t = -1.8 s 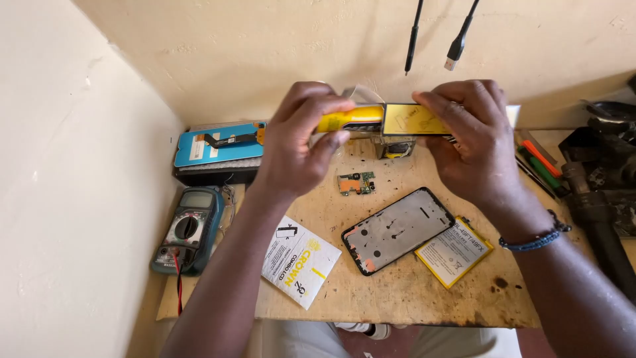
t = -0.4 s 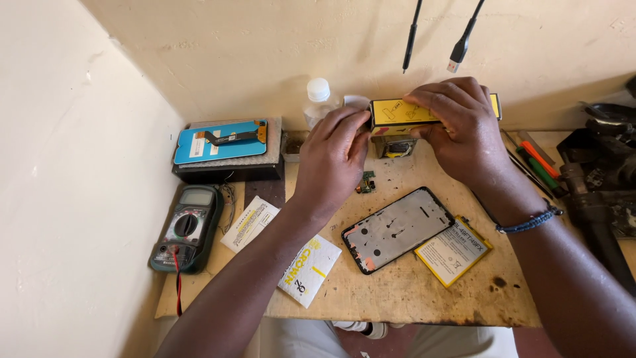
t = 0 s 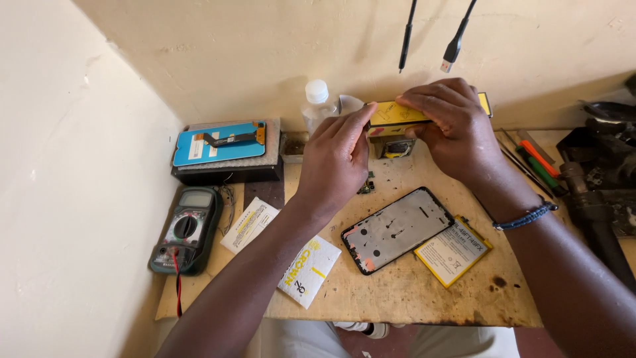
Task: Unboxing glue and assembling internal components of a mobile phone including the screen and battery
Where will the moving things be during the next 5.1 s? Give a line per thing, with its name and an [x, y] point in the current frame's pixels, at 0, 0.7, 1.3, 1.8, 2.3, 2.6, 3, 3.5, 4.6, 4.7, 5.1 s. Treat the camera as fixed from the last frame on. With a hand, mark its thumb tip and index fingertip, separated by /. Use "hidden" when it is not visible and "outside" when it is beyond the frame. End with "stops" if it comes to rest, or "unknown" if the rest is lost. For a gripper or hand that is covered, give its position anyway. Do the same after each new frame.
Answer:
blue-backed phone screen with flex cable: [220, 144] [220, 144] [220, 144] [220, 144] [248, 147] [225, 148] [238, 145] [274, 169] [514, 79] [515, 77] [523, 69]
left hand: [362, 132]/[374, 103] [389, 145]/[390, 137] [284, 84]/[300, 73] [249, 169]/[245, 114] [251, 176]/[259, 126] [259, 170]/[259, 121] [280, 166]/[278, 107] [325, 203]/[353, 137] [413, 270]/[380, 211] [405, 288]/[375, 215] [380, 259]/[376, 208]
right hand: [403, 128]/[401, 99] [432, 97]/[423, 88] [431, 110]/[412, 106] [416, 123]/[404, 108] [408, 129]/[400, 110] [391, 142]/[382, 121] [369, 112]/[335, 131] [339, 99]/[290, 126] [569, 84]/[447, 45] [565, 84]/[449, 42] [584, 72]/[462, 33]

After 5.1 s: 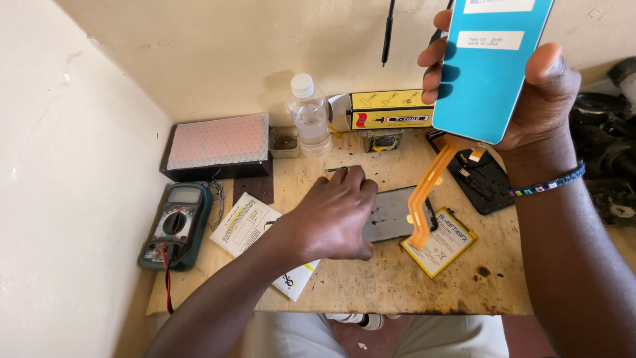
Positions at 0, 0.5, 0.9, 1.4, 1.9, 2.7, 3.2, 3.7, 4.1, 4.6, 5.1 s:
blue-backed phone screen with flex cable: [487, 60] [500, 56] [523, 50] [559, 31] [542, 31] [543, 42] [535, 44] [478, 52] [443, 67] [432, 68] [440, 62]
grey phone frame with black rim: [386, 216] [368, 177] [368, 154] [345, 123] [334, 115] [320, 104] [321, 104] [322, 103] [324, 102] [325, 103] [328, 110]
left hand: [368, 251]/[363, 200] [358, 209]/[378, 135] [363, 181]/[359, 102] [322, 148]/[318, 61] [304, 140]/[301, 54] [290, 131]/[283, 43] [296, 132]/[284, 44] [305, 131]/[287, 44] [313, 134]/[288, 45] [314, 135]/[292, 46] [318, 138]/[301, 51]
right hand: [549, 61]/[439, 25] [572, 48]/[453, 14] [601, 37]/[472, 7] [627, 21]/outside [581, 23]/outside [557, 49]/outside [544, 63]/[522, 1] [473, 96]/[488, 23] [437, 106]/[443, 29] [428, 111]/[434, 36] [444, 105]/[430, 29]

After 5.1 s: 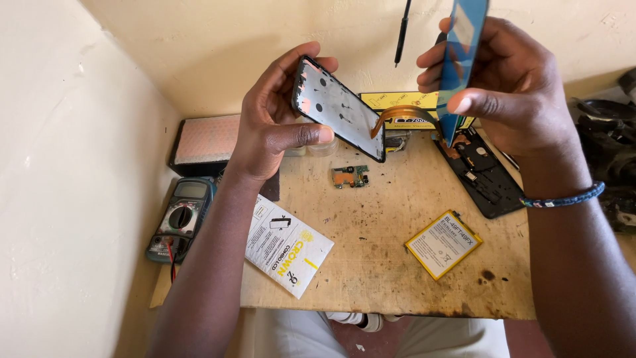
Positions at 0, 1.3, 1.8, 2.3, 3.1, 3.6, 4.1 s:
blue-backed phone screen with flex cable: [460, 62] [408, 101] [411, 96] [401, 115] [417, 104] [413, 98] [415, 107]
left hand: [328, 136]/[315, 49] [335, 137]/[322, 51] [335, 140]/[324, 49] [332, 138]/[319, 49] [326, 112]/[308, 48] [330, 117]/[314, 48] [330, 116]/[311, 47]
right hand: [457, 107]/[444, 30] [411, 147]/[401, 78] [414, 145]/[404, 69] [405, 159]/[390, 92] [416, 124]/[406, 83] [411, 125]/[397, 75] [420, 129]/[398, 86]

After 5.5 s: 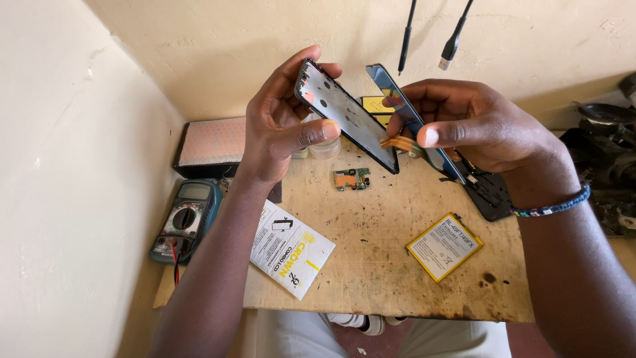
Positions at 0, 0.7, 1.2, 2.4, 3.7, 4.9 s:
blue-backed phone screen with flex cable: [416, 123] [416, 94] [405, 109] [397, 96] [383, 104] [370, 112]
left hand: [334, 127]/[316, 54] [336, 130]/[322, 55] [340, 131]/[320, 53] [344, 136]/[329, 59] [349, 138]/[332, 60] [349, 136]/[333, 60]
right hand: [422, 139]/[386, 106] [415, 124]/[407, 67] [401, 146]/[389, 87] [392, 142]/[394, 70] [387, 158]/[382, 77] [377, 161]/[373, 82]

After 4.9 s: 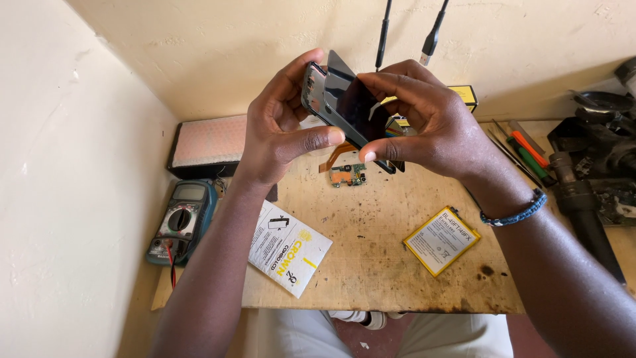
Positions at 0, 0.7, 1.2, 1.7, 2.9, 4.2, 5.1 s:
blue-backed phone screen with flex cable: [360, 107] [356, 105] [345, 107] [340, 112] [329, 113] [321, 117] [310, 86]
grey phone frame with black rim: [338, 118] [336, 114] [334, 120] [331, 124] [323, 121] [319, 120] [310, 88]
left hand: [339, 133]/[320, 55] [337, 134]/[318, 55] [336, 135]/[314, 55] [330, 144]/[318, 56] [307, 150]/[313, 59] [287, 151]/[303, 57] [264, 102]/[278, 23]
right hand: [368, 157]/[362, 77] [357, 150]/[357, 73] [352, 151]/[348, 81] [344, 157]/[346, 85] [332, 159]/[339, 91] [350, 154]/[348, 77] [373, 121]/[364, 103]

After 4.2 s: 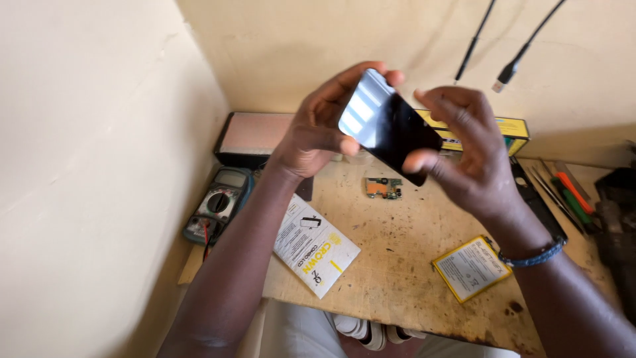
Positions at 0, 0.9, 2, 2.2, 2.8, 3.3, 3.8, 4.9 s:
blue-backed phone screen with flex cable: [389, 126] [380, 96] [383, 112] [388, 117] [384, 144] [392, 148] [413, 115] hidden
grey phone frame with black rim: [387, 129] [380, 98] [383, 113] [388, 118] [384, 144] [392, 148] [413, 115] [388, 132]
left hand: [354, 153]/[381, 69] [344, 104]/[362, 35] [396, 123]/[409, 94] [398, 132]/[410, 99] [389, 113]/[389, 88] [400, 119]/[398, 92] [418, 129]/[399, 75] [351, 91]/[426, 105]
right hand: [410, 166]/[420, 94] [432, 139]/[424, 120] [419, 141]/[426, 141] [416, 144]/[423, 141] [404, 154]/[407, 153] [409, 153]/[412, 146] [421, 138]/[419, 141] [387, 195]/[387, 186]

